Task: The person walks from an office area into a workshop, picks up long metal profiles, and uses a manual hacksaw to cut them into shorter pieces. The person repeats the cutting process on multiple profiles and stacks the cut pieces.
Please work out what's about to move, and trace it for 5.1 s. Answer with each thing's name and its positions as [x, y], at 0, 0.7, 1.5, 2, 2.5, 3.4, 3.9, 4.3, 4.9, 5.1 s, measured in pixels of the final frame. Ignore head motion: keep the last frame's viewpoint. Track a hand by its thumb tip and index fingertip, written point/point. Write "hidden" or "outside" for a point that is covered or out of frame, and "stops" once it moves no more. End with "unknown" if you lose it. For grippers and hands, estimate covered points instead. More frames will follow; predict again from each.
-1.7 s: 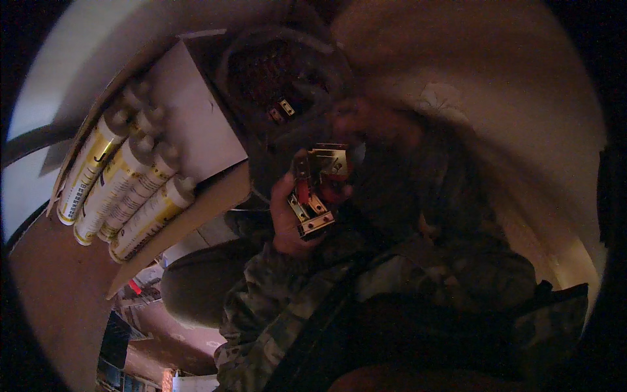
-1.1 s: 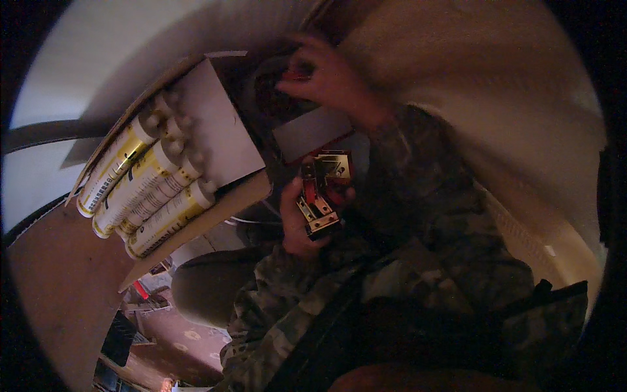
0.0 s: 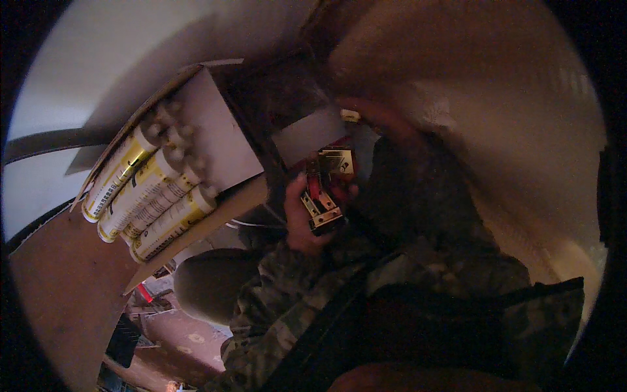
bunch of brass hinges: [326, 189] [320, 184] [216, 232] hidden hidden hidden hidden hidden hidden hidden
brass hinge: [350, 116] [364, 124] [386, 140] hidden hidden hidden hidden hidden hidden hidden
red and white cardboard box: [297, 113] [281, 107] outside outside hidden hidden hidden hidden hidden hidden
left hand: [297, 176]/[325, 158] [292, 175]/[322, 156] [154, 243]/[186, 171] unknown
right hand: [339, 98]/[338, 95] [275, 104]/[270, 79] [359, 129]/[362, 126] unknown

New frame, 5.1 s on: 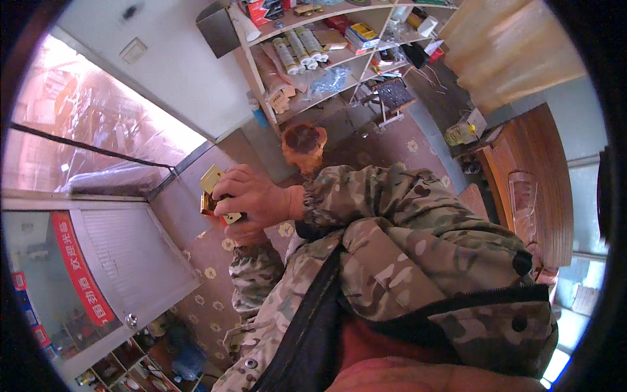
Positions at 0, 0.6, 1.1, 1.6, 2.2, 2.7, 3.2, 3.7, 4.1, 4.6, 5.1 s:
bunch of brass hinges: [216, 196] [215, 177] [215, 170] [208, 167] [208, 169] [224, 149] [255, 118] [256, 130] [256, 135] [255, 126] [257, 135]
orange and clear screw packet: [271, 75] [271, 75] [271, 75] [271, 75] [271, 75] [271, 75] [271, 75] [290, 73] [289, 72] [291, 63] [283, 69]
left hand: [216, 216]/[228, 189] [209, 201]/[224, 174] [199, 185]/[215, 155] [193, 187]/[204, 157] [197, 186]/[215, 157] [214, 152]/[229, 129] [238, 124]/[244, 107] [239, 135]/[241, 119] [239, 145]/[240, 126] [237, 135]/[239, 116] [238, 148]/[239, 126]
right hand: [232, 231]/[226, 216] [227, 210]/[222, 192] [225, 204]/[217, 182] [217, 196]/[210, 174] [215, 198]/[204, 168] [238, 149]/[226, 121] [307, 83]/[312, 88] [299, 80]/[308, 78] [292, 76]/[297, 76] [303, 64]/[306, 62] [290, 81]/[290, 82]

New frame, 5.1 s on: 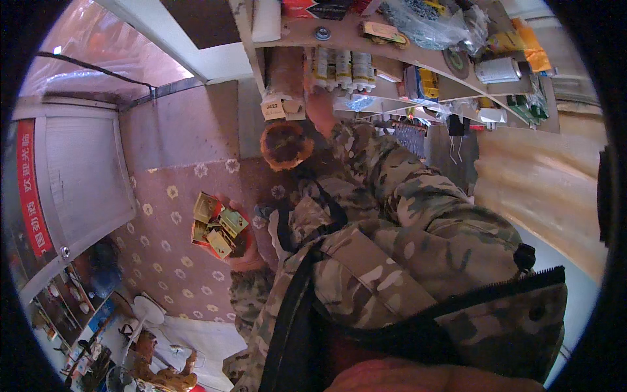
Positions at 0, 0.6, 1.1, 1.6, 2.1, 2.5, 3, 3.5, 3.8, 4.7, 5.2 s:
bunch of brass hinges: [218, 225] [218, 230] [219, 231] [220, 224] [218, 220] [217, 225] [219, 228] [217, 225] [219, 222] [241, 215] [242, 210]
orange and clear screw packet: [309, 76] [311, 78] [316, 78] [322, 77] [317, 83] [323, 82] [321, 80] [323, 87] [320, 89] [316, 88] [322, 94]
left hand: [194, 237]/[202, 201] [197, 239]/[204, 206] [198, 241]/[205, 208] [197, 235]/[208, 201] [196, 232]/[208, 197] [198, 238]/[207, 204] [197, 238]/[210, 206] [193, 233]/[208, 201] [197, 231]/[211, 200] [222, 223]/[235, 192] [219, 215]/[236, 190]
right hand: [308, 95]/[309, 93] [315, 105]/[315, 103] [330, 111]/[325, 104] [329, 79]/[323, 65] [322, 90]/[321, 86] [326, 89]/[327, 85] [324, 98]/[326, 96] [327, 93]/[331, 90] [316, 95]/[325, 82] [323, 97]/[325, 90] [330, 91]/[321, 87]

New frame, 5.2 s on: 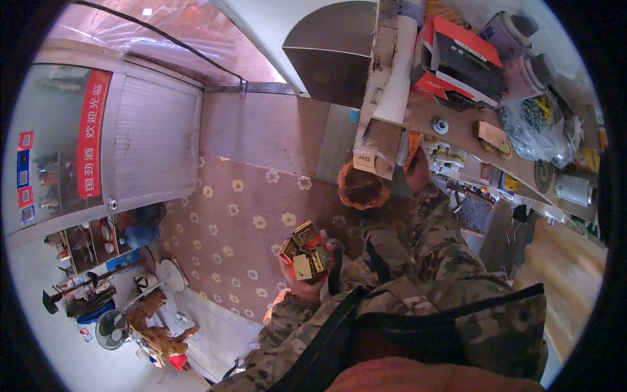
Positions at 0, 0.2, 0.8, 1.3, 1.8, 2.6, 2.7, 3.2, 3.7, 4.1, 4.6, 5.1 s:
bunch of brass hinges: [305, 252] [304, 254] [298, 254] [301, 244] [269, 236] [162, 162] [152, 148] [148, 68] [172, 42] [212, 6] outside outside
handful of small dark screws: hidden hidden hidden [419, 163] [428, 170] [287, 136] [257, 118] [250, 58] [247, 18] [252, 14] outside outside
clear plastic door curtain: [186, 41] [186, 41] [186, 41] [186, 41] [186, 41] [186, 41] [186, 41] [192, 28] [270, 35] hidden hidden hidden
left hand: [282, 249]/[306, 233] [283, 247]/[306, 231] [277, 253]/[296, 229] [274, 241]/[300, 216] [243, 234]/[269, 212] [148, 167]/[162, 148] [139, 155]/[154, 134] [136, 74]/[154, 59] [162, 43]/[180, 35] [202, 8]/[217, 3] outside outside
right hand: [419, 149]/[412, 142] [420, 149]/[411, 141] [412, 156]/[405, 153] [423, 154]/[416, 148] [432, 161]/[430, 166] [282, 127]/[284, 135] [252, 111]/[254, 118] [183, 40]/[185, 44] [250, 11]/[248, 13] [254, 10]/[255, 11] outside outside

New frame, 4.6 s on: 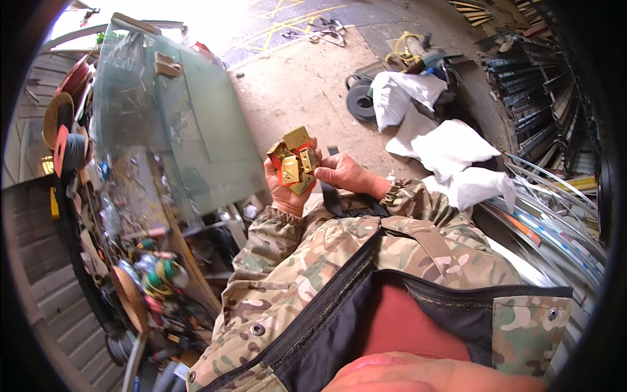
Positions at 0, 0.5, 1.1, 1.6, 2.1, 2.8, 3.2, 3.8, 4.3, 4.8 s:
bunch of brass hinges: [294, 161] [224, 28] outside outside outside hidden hidden hidden hidden hidden
handful of small dark screws: [325, 171] [246, 27] outside outside outside outside outside hidden hidden hidden
left hand: [268, 156]/[301, 136] [204, 33]/[224, 20] outside outside outside unknown
right hand: [315, 172]/[322, 181] [236, 27]/[241, 38] outside outside outside outside outside unknown

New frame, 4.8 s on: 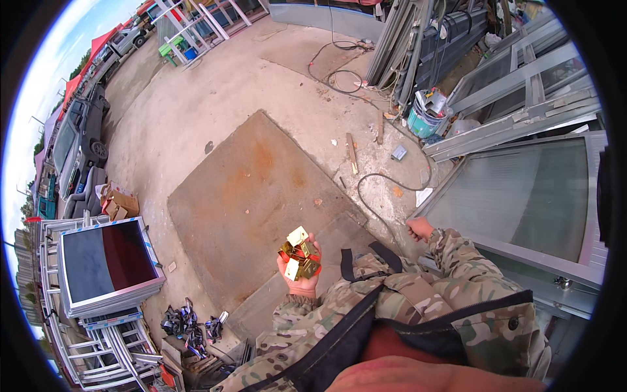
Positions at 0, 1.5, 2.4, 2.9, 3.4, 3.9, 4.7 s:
bunch of brass hinges: [299, 255] [208, 25] outside outside outside outside outside
handful of small dark screws: [413, 230] [273, 33] outside outside outside outside outside
left hand: [285, 254]/[297, 238] [202, 23]/[209, 20] outside outside outside outside outside
right hand: [410, 221]/[412, 227] [273, 34]/[273, 35] outside outside outside outside outside

